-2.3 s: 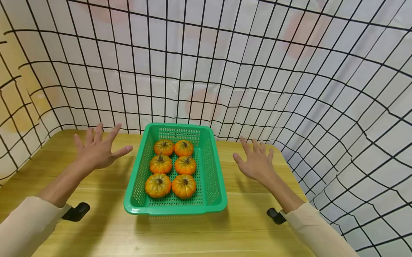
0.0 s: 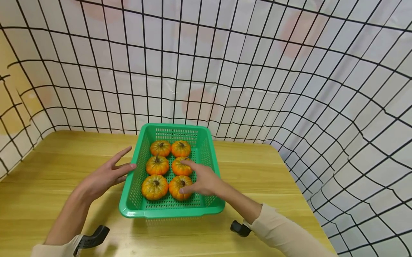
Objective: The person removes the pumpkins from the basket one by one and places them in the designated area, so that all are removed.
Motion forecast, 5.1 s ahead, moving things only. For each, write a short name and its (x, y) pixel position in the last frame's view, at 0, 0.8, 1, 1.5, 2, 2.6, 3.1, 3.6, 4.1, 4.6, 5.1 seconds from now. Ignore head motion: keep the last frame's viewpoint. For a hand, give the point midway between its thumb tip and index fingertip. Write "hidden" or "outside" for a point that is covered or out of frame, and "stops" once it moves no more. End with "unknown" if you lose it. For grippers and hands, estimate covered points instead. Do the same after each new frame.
small orange pumpkin: (181, 188) (181, 188) (181, 188) (181, 187) (181, 187) (180, 187) (180, 186) (180, 184) (183, 172) (195, 160) (208, 154)
right hand: (183, 175) (181, 181) stops

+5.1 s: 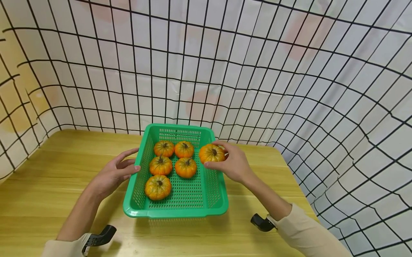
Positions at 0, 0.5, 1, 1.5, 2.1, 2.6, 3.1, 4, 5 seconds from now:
small orange pumpkin: (212, 155) (221, 153) (234, 152) (234, 154) (234, 157) (234, 159) stops
right hand: (212, 153) (222, 152) (234, 150) (234, 152) (236, 154) (236, 155) (237, 157) (237, 157) (241, 152)

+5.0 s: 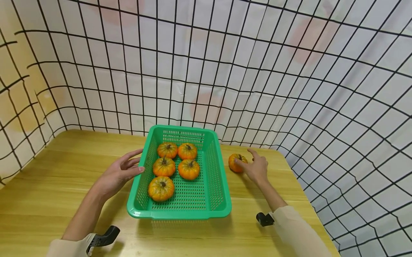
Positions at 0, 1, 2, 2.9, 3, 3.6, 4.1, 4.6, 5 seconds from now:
right hand: (244, 154) (224, 137) (190, 137) (167, 151) (165, 154) (161, 170) (163, 178) (162, 183) (163, 186)

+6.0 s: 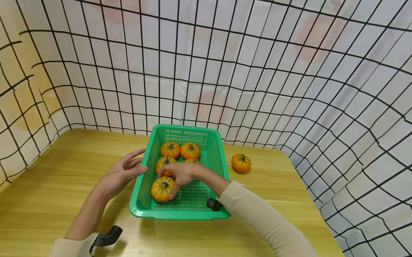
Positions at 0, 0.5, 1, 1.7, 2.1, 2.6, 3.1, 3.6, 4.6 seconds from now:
small orange pumpkin: (164, 189) (164, 189) (164, 185) (175, 171) (180, 170) (191, 164) (208, 154) (227, 151) (239, 155)
right hand: (166, 187) (167, 187) (167, 183) (177, 169) (180, 167) (192, 161) (210, 152) (228, 148) (241, 153)

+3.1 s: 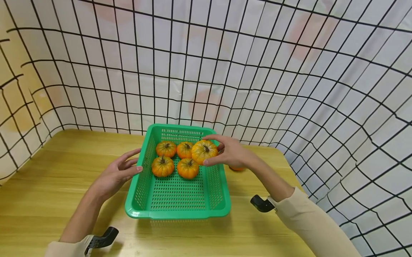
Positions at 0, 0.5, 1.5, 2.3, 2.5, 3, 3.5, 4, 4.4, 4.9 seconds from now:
small orange pumpkin: (204, 153) (223, 149) (234, 153) (252, 154) (255, 154) (260, 155) (260, 157) (258, 162) stops
right hand: (206, 151) (224, 147) (237, 151) (254, 150) (258, 151) (263, 151) (264, 154) (262, 159) stops

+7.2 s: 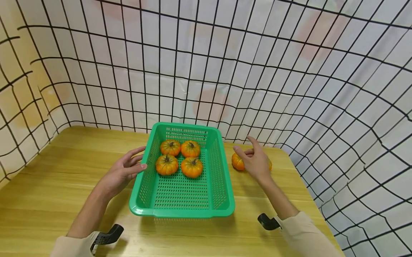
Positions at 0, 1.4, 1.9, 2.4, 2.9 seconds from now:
right hand: (243, 141) (199, 153) (194, 157) (190, 160) (190, 161)

